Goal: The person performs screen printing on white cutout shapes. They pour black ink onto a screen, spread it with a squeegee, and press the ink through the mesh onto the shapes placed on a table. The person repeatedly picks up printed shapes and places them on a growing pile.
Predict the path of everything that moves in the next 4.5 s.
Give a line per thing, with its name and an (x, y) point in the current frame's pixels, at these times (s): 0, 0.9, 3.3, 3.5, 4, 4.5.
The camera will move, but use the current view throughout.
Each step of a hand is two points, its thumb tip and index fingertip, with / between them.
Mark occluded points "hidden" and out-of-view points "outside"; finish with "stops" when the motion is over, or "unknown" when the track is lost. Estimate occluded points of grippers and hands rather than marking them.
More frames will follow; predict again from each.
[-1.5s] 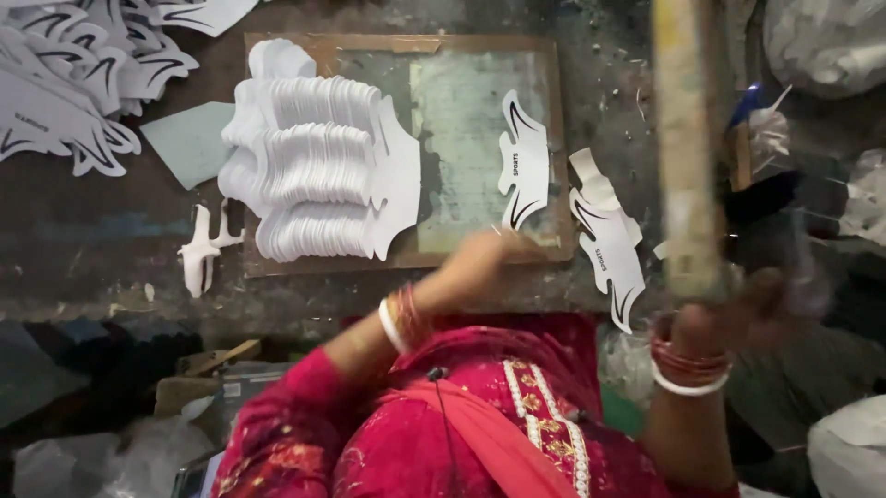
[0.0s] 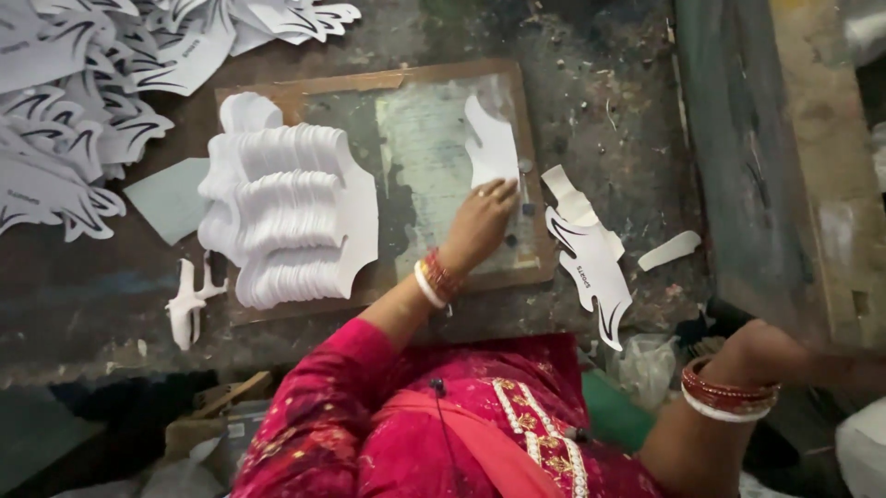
wooden screen printing frame: (789, 159) (588, 150) (769, 157) (753, 168) (741, 182) (630, 154)
small squeegee: hidden (523, 264) hidden hidden hidden (649, 264)
white cutout shape: (360, 221) (360, 221) (469, 217) (491, 166) (507, 176) (513, 179)
left hand: (502, 214)/(517, 192) (473, 301)/(479, 289) (472, 270)/(471, 255) (496, 224)/(503, 191) (514, 241)/(530, 223) (506, 294)/(519, 286)
right hand: (842, 308)/(872, 274) (553, 275)/(538, 257) (791, 287)/(827, 280) (807, 349)/(865, 332) (830, 308)/(880, 305) (661, 282)/(664, 268)

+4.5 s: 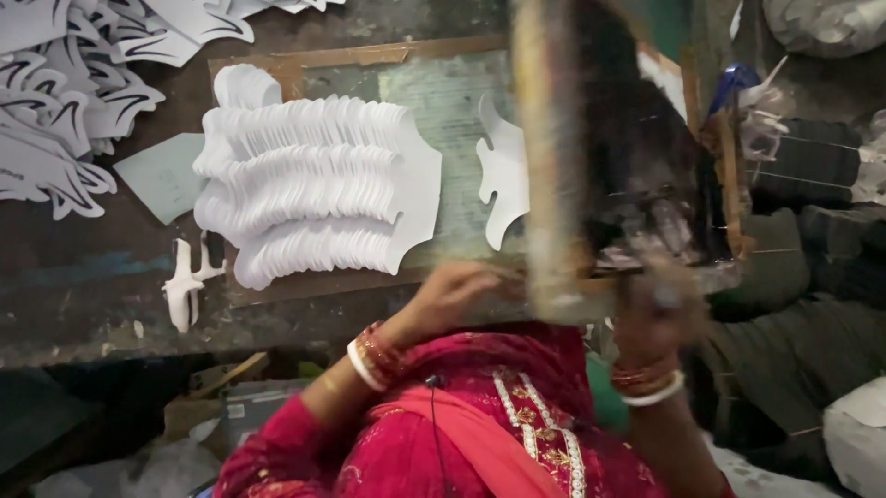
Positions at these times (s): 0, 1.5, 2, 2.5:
wooden screen printing frame: (623, 145) (684, 139) (749, 170) (750, 178)
white cutout shape: (419, 188) (419, 188) (419, 188) (480, 126)
left hand: (496, 289)/(509, 281) (472, 209)/(471, 212) (375, 131)/(360, 111) (494, 192)/(507, 160)
right hand: (652, 276)/(655, 262) (705, 294)/(739, 282) (776, 305)/(828, 312) (829, 308)/(868, 301)

